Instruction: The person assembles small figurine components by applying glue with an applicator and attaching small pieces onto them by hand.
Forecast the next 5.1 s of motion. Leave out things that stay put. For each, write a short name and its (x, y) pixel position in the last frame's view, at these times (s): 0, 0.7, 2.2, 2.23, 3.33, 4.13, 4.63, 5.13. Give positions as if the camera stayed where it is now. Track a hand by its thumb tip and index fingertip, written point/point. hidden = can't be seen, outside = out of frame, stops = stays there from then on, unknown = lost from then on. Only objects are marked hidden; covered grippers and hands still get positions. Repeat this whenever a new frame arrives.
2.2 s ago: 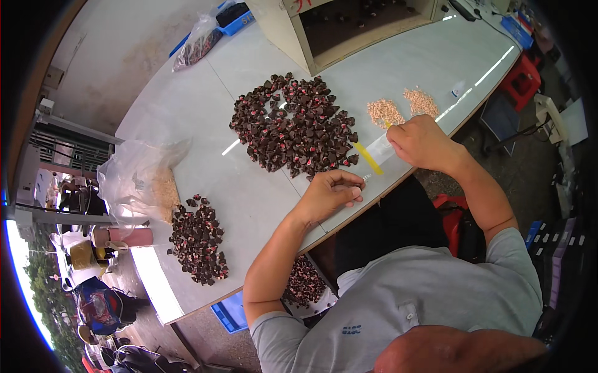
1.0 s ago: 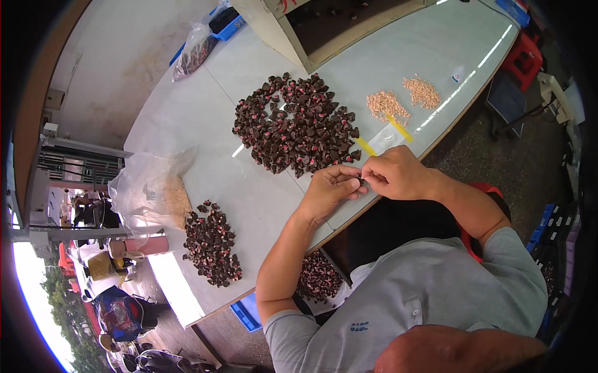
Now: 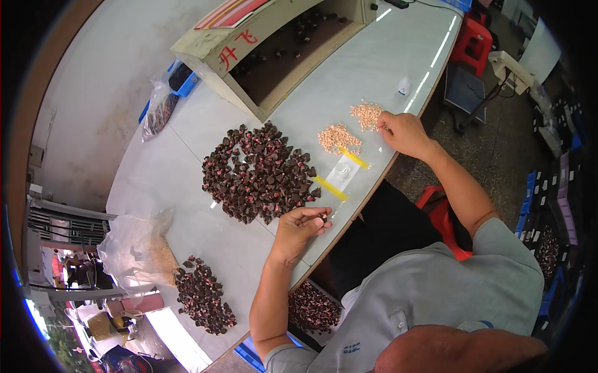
small dark brown figurine: (324, 216) (322, 226) (321, 228) (326, 224) (328, 216) (327, 221) (319, 220) (206, 269)
left hand: (322, 219)/(323, 209) (320, 224)/(323, 219) (318, 226)/(319, 224) (321, 224)/(323, 221) (324, 215)/(328, 208) (324, 219)/(329, 212) (317, 217)/(321, 209) (213, 264)/(201, 257)
right hand: (384, 128)/(384, 124) (346, 191)/(347, 186) (331, 221)/(331, 217) (334, 217)/(334, 211) (342, 195)/(344, 191) (328, 216)/(330, 203) (356, 148)/(357, 147) (363, 131)/(362, 131)

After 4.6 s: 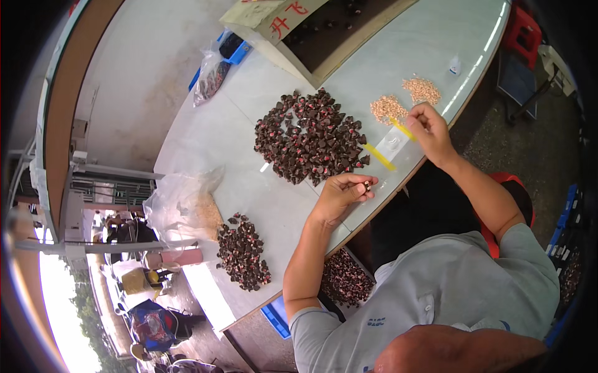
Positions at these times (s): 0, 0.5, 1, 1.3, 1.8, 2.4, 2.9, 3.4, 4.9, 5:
small dark brown figurine: (367, 186) (251, 223) hidden hidden hidden hidden hidden hidden hidden hidden
left hand: (366, 184)/(371, 177) (258, 219)/(247, 212) (241, 239)/(228, 235) (293, 239)/(279, 233) (290, 238)/(278, 234) (284, 236)/(275, 233) (282, 237)/(275, 232) stops
right hand: (409, 120)/(411, 120) (417, 106)/(417, 105) (417, 104)/(417, 103) (408, 103)/(408, 105) (408, 102)/(408, 104) (397, 102)/(401, 104) (394, 103)/(398, 105) (395, 102)/(399, 105) stops

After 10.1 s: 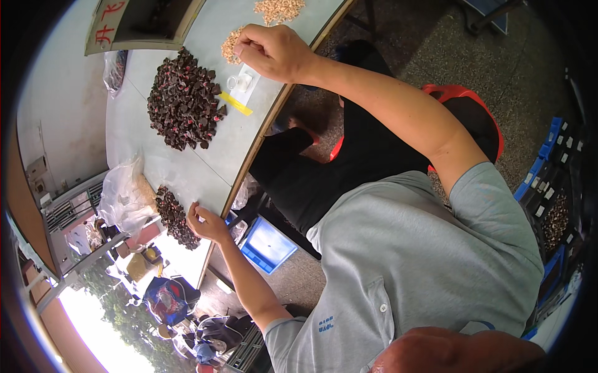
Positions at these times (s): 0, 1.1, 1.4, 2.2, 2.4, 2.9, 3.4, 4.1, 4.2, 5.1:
left hand: (197, 208)/(195, 204) (198, 204)/(195, 200) (199, 204)/(196, 201) (199, 204)/(197, 200) (200, 203)/(198, 199) (201, 204)/(197, 201) (202, 201)/(198, 199) (201, 201)/(199, 199) (201, 201)/(198, 198) (220, 140)/(211, 139)

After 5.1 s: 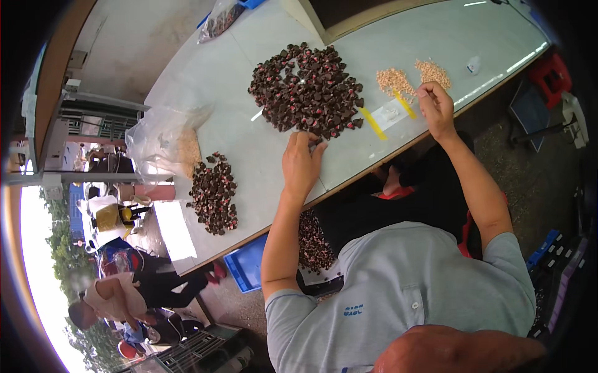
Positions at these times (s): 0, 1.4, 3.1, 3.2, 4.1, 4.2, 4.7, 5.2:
small dark brown figurine: (312, 143) (366, 158) (368, 158) (368, 158) (371, 147) stops
small dark brown figurine: (312, 143) (366, 158) (368, 158) (368, 158) (371, 147) stops
left hand: (322, 145)/(312, 139) (367, 152)/(370, 152) (370, 153)/(371, 156) (370, 153)/(371, 156) (370, 149)/(375, 144) (369, 148)/(374, 144) (365, 146)/(371, 140) (365, 145)/(370, 139)
right hand: (420, 90)/(418, 92) (405, 126)/(406, 123) (378, 153)/(379, 150) (378, 153)/(379, 150) (403, 113)/(408, 109) (403, 112)/(407, 108) (378, 142)/(379, 138) (375, 143)/(378, 142)

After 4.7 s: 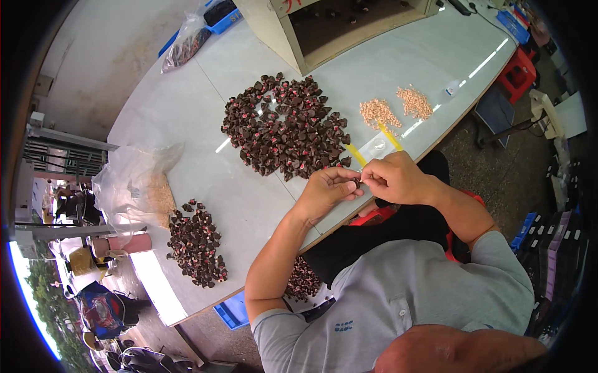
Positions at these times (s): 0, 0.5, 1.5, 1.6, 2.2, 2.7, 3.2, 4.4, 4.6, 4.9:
left hand: (355, 183)/(358, 175) (354, 182)/(357, 174) (353, 188)/(355, 180) (353, 188)/(355, 181) (355, 189)/(358, 184) (355, 183)/(356, 182) (357, 189)/(358, 189) (353, 181)/(358, 175) stops
right hand: (369, 179)/(371, 176) (365, 180)/(369, 179) (425, 120)/(426, 118) (425, 120)/(426, 117) (371, 179)/(373, 174) (367, 185)/(366, 177) (367, 188)/(369, 185) (367, 176)/(370, 172) (364, 177)/(368, 175) (362, 179)/(368, 174)

